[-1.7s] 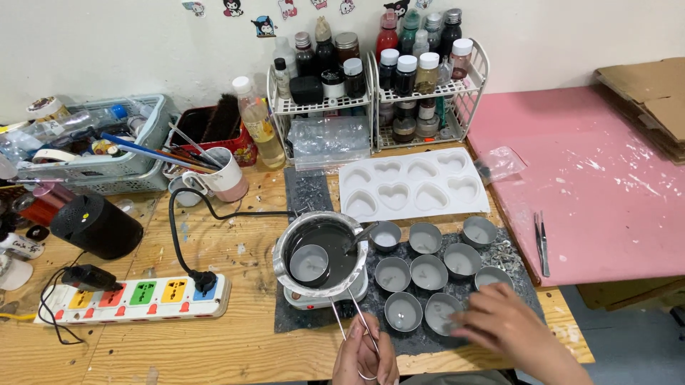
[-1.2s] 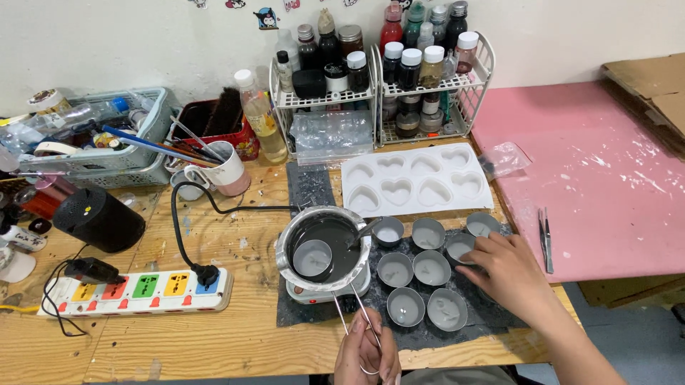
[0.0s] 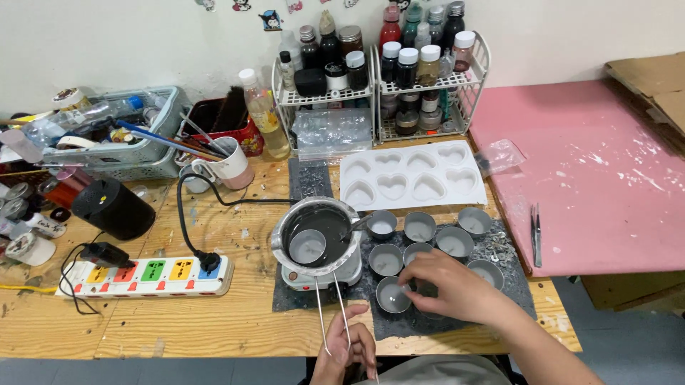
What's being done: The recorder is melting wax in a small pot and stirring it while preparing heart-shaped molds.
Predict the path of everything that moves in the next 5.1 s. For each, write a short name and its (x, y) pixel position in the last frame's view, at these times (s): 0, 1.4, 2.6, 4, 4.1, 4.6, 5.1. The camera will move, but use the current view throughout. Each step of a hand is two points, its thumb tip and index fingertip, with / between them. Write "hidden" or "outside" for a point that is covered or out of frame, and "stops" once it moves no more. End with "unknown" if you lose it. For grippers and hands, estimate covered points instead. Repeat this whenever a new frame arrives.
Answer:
small clear zip bag: (500, 156) (482, 228) (493, 254) (497, 237) (494, 236) (496, 245) (494, 247)
left hand: (334, 336)/(365, 308) (489, 217)/(497, 223) (486, 226)/(475, 239) (515, 254)/(495, 199) (514, 252)/(492, 199) (493, 229)/(495, 225) (493, 231)/(492, 227)
right hand: (410, 299)/(405, 285) (502, 246)/(511, 229) (508, 249)/(509, 232) (515, 259)/(521, 228) (510, 254)/(516, 235) (519, 241)/(525, 221) (507, 243)/(505, 234)

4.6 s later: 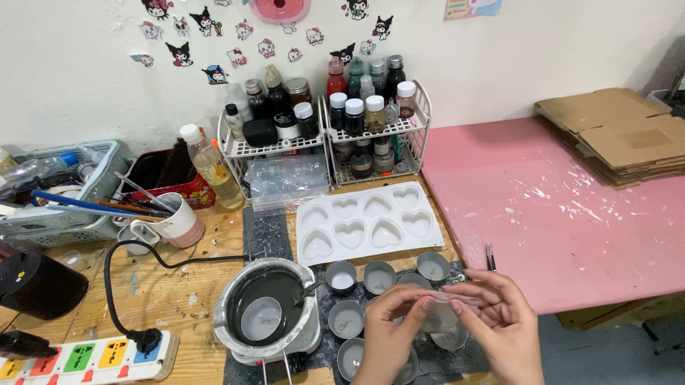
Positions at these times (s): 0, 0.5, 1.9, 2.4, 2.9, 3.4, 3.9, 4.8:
small clear zip bag: (439, 311) (437, 313) (436, 322) (436, 320) (442, 299) (470, 200) (456, 216) (456, 216)
metal spoon: (307, 291) (307, 291) (307, 291) (307, 291) (307, 291) (307, 291) (307, 291) (293, 279)
left hand: (429, 302)/(432, 296) (431, 303)/(429, 297) (425, 304)/(427, 305) (431, 312)/(424, 307) (406, 294)/(418, 286) (376, 382)/(396, 383) outside outside
right hand: (460, 307)/(464, 286) (448, 311)/(445, 301) (458, 308)/(446, 305) (445, 314)/(445, 305) (482, 276)/(474, 269) (494, 192)/(497, 191) (459, 207)/(478, 186) (306, 268)/(299, 267)

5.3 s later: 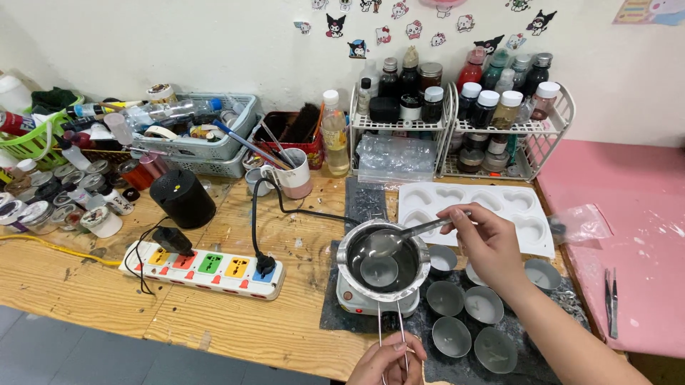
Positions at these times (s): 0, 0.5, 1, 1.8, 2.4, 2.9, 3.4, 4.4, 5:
metal spoon: (410, 232) (409, 240) (406, 231) (395, 251) (404, 261) (405, 256) (408, 262) (401, 253) (401, 261)
right hand: (455, 215)/(441, 216) (429, 236)/(420, 229) (446, 216)/(432, 217) (417, 274)/(407, 260) (417, 277)/(408, 265) (424, 278)/(416, 267) stops

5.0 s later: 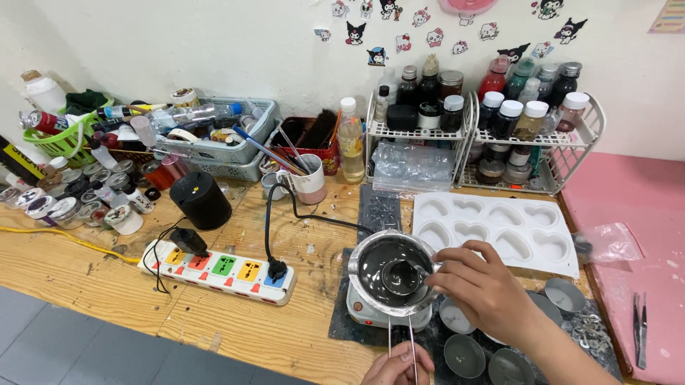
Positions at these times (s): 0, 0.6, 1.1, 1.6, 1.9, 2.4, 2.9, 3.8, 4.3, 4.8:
metal spoon: (418, 272) (411, 274) (411, 272) (402, 269) (414, 268) (398, 273) (422, 272) (427, 287) (407, 280) (412, 269)
right hand: (439, 289)/(431, 279) (432, 292)/(422, 279) (422, 299)/(418, 287) (417, 279)/(415, 272) (431, 278)/(429, 271) (406, 288)/(407, 282) (436, 282)/(435, 277) (451, 330)/(449, 315) (415, 306)/(413, 294) (425, 287)/(425, 280)

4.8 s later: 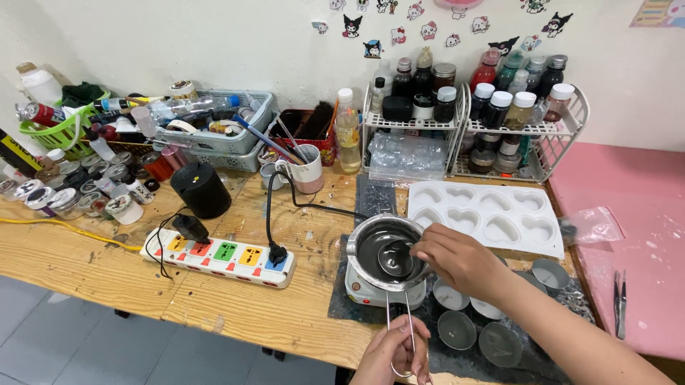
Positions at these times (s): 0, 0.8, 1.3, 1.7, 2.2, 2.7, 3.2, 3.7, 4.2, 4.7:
metal spoon: (406, 245) (420, 272) (423, 263) (408, 258) (403, 254) (408, 258) (396, 253) (406, 253) (395, 250) (424, 268)
right hand: (418, 261)/(418, 255) (436, 306)/(433, 291) (442, 299)/(438, 286) (416, 284)/(412, 270) (413, 270)/(410, 260) (418, 274)/(415, 266) (410, 264)/(410, 257) (415, 272)/(412, 264) (406, 251)/(407, 246) (440, 293)/(434, 282)

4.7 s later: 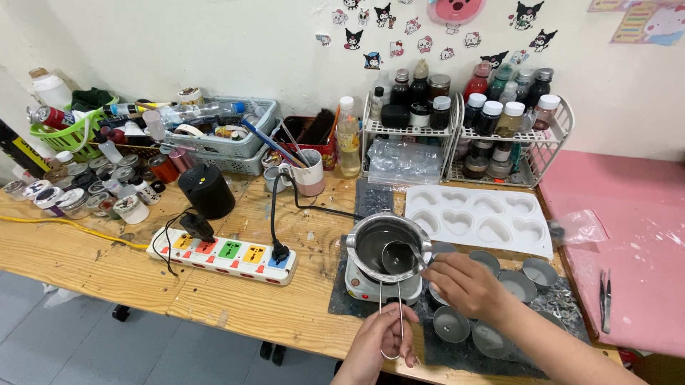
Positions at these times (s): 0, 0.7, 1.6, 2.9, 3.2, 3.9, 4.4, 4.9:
metal spoon: (418, 258) (426, 264) (425, 249) (428, 230) stops
metal tweezers: (606, 299) (606, 299) (606, 299) (606, 299) (614, 289) (421, 227) (403, 227) (429, 242)
small grey metal cup: (398, 258) (398, 260) (386, 261) (384, 244) (384, 244) (384, 244) (384, 246) (403, 254)
left hand: (393, 308)/(414, 321) (392, 307)/(413, 320) (391, 307)/(412, 320) (413, 312)/(429, 320) (430, 311)/(444, 320) (427, 313)/(439, 322) stops
right hand: (433, 280)/(427, 269) (442, 291)/(438, 280) (441, 273)/(437, 260) (596, 260)/(617, 270) (602, 298)/(623, 311) (430, 244)/(435, 234) (408, 231)/(411, 229) (445, 259)/(444, 249)

